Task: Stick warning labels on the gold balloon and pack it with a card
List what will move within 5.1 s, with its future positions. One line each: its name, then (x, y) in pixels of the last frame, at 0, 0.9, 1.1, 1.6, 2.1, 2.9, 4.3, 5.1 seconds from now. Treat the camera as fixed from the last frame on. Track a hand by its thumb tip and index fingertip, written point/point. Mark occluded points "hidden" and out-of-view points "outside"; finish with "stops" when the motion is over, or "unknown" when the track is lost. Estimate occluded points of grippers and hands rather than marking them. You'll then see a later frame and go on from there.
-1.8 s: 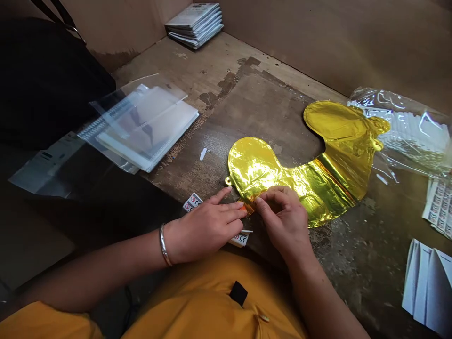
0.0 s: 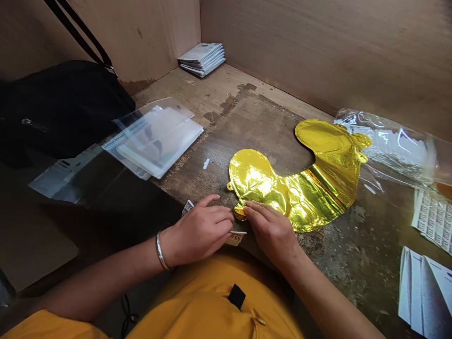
gold foil balloon: (312, 191) (313, 189) (313, 190) (298, 193) (346, 162) (337, 153) stops
gold foil balloon: hidden hidden hidden hidden (301, 203) (301, 203) (297, 196) (293, 195)
sheet of warning labels: (233, 236) (242, 239) (243, 240) (243, 239) (244, 240) (236, 249) (240, 246) (242, 246)
left hand: (229, 229)/(230, 232) (245, 227)/(243, 226) (247, 228)/(242, 227) (246, 225)/(242, 228) (245, 226)/(241, 229) (250, 238)/(245, 237) (234, 232)/(232, 237) (234, 234)/(234, 236)
right hand: (250, 216)/(240, 211) (261, 203)/(266, 198) (261, 213)/(259, 203) (283, 187)/(284, 191) (397, 140)/(366, 141) (269, 235)/(269, 221) (264, 203)/(265, 207) (255, 201)/(254, 204)

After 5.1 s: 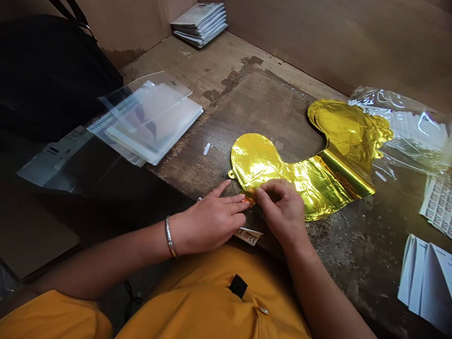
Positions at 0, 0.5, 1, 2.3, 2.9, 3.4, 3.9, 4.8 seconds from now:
gold foil balloon: (305, 183) (305, 183) (311, 184) (315, 184) (312, 184) (314, 184) (304, 182) (359, 143)
sheet of warning labels: (246, 235) (246, 235) (245, 234) (251, 235) (246, 232) (251, 234) (253, 231) (256, 232)
left hand: (238, 223)/(238, 226) (239, 223)/(238, 226) (238, 225)/(240, 225) (241, 222)/(238, 222) (233, 221)/(229, 223) (240, 221)/(235, 222) (247, 220)/(246, 219) (246, 219)/(245, 222)
right hand: (260, 189)/(259, 192) (256, 189)/(256, 193) (271, 179)/(268, 179) (264, 186)/(261, 195) (257, 194)/(258, 199) (264, 182)/(268, 200) (282, 182)/(282, 183) (393, 132)/(388, 140)

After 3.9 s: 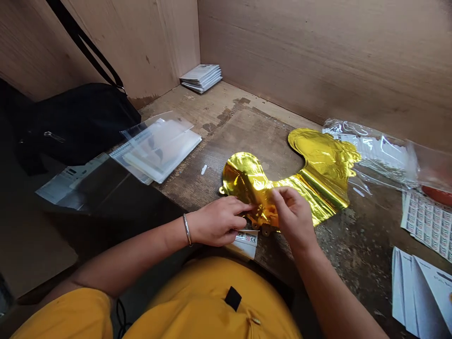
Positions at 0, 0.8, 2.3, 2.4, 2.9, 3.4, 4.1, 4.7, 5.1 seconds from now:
gold foil balloon: (282, 196) (330, 164) (325, 162) stops
sheet of warning labels: (243, 242) (245, 242) (224, 253) (223, 253) (219, 258) (235, 250) stops
left hand: (238, 231)/(237, 231) (237, 231)/(236, 234) (239, 240)/(235, 241) (239, 239)/(235, 241) (238, 239)/(234, 241) (226, 233)/(224, 239) (225, 234)/(226, 238) stops
right hand: (264, 196)/(265, 198) (355, 155)/(354, 161) (246, 239)/(242, 233) (246, 242)/(241, 235) (246, 242)/(243, 240) (251, 207)/(252, 210) (248, 204)/(248, 207) (244, 204)/(249, 205) (258, 205)/(252, 200)

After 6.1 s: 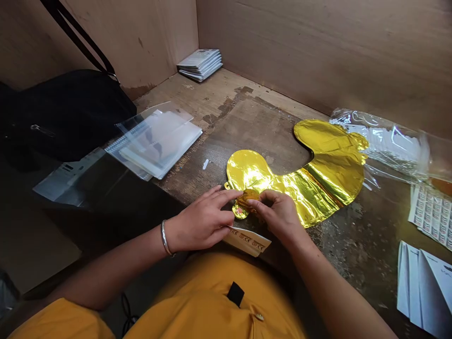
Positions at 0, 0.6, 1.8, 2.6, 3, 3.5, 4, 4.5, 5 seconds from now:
gold foil balloon: (295, 194) (294, 189) (329, 154) stops
sheet of warning labels: (246, 240) (251, 247) (264, 239) (240, 248) (239, 244) (237, 243) (237, 240) (241, 240) (241, 245)
left hand: (228, 226)/(228, 228) (240, 230)/(239, 231) (251, 225)/(250, 228) (252, 231)/(247, 231) (245, 214)/(239, 234) (242, 211)/(237, 230) (243, 213)/(237, 232) (245, 219)/(243, 231) (233, 226)/(234, 228)
right hand: (249, 198)/(257, 207) (261, 184)/(262, 198) (287, 226)/(282, 214) (263, 229)/(261, 219) (256, 226)/(254, 225) (256, 228)/(255, 227) (253, 227)/(250, 225) (263, 223)/(262, 223) (255, 203)/(255, 205)

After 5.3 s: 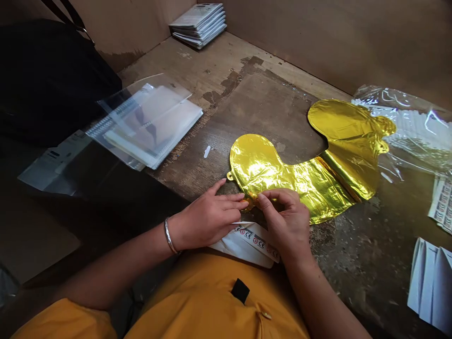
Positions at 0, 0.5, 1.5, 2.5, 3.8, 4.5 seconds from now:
gold foil balloon: (303, 186) (303, 186) (305, 187) (309, 186) (361, 140) (362, 143)
sheet of warning labels: (247, 243) (246, 242) (247, 242) (250, 243) (257, 243) (263, 247)
left hand: (236, 223)/(239, 224) (236, 224)/(241, 224) (237, 223)/(240, 222) (231, 227)/(234, 228) (245, 218)/(244, 223) (259, 228)/(248, 230)
right hand: (261, 195)/(261, 197) (258, 195)/(258, 198) (255, 188)/(267, 189) (258, 189)/(266, 203) (431, 100)/(411, 112) (298, 231)/(296, 232)

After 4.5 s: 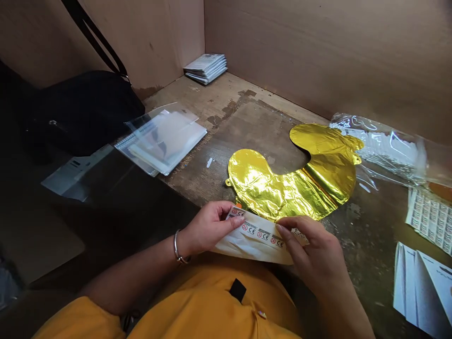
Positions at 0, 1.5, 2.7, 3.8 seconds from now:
sheet of warning labels: (254, 238) (245, 236) (250, 248) (242, 242)
left hand: (250, 221)/(242, 225) (247, 221)/(240, 239) (252, 231)/(250, 232) (251, 228)/(244, 230)
right hand: (282, 225)/(281, 227) (254, 225)/(254, 221) (257, 228)/(256, 233) (255, 236)/(248, 228)

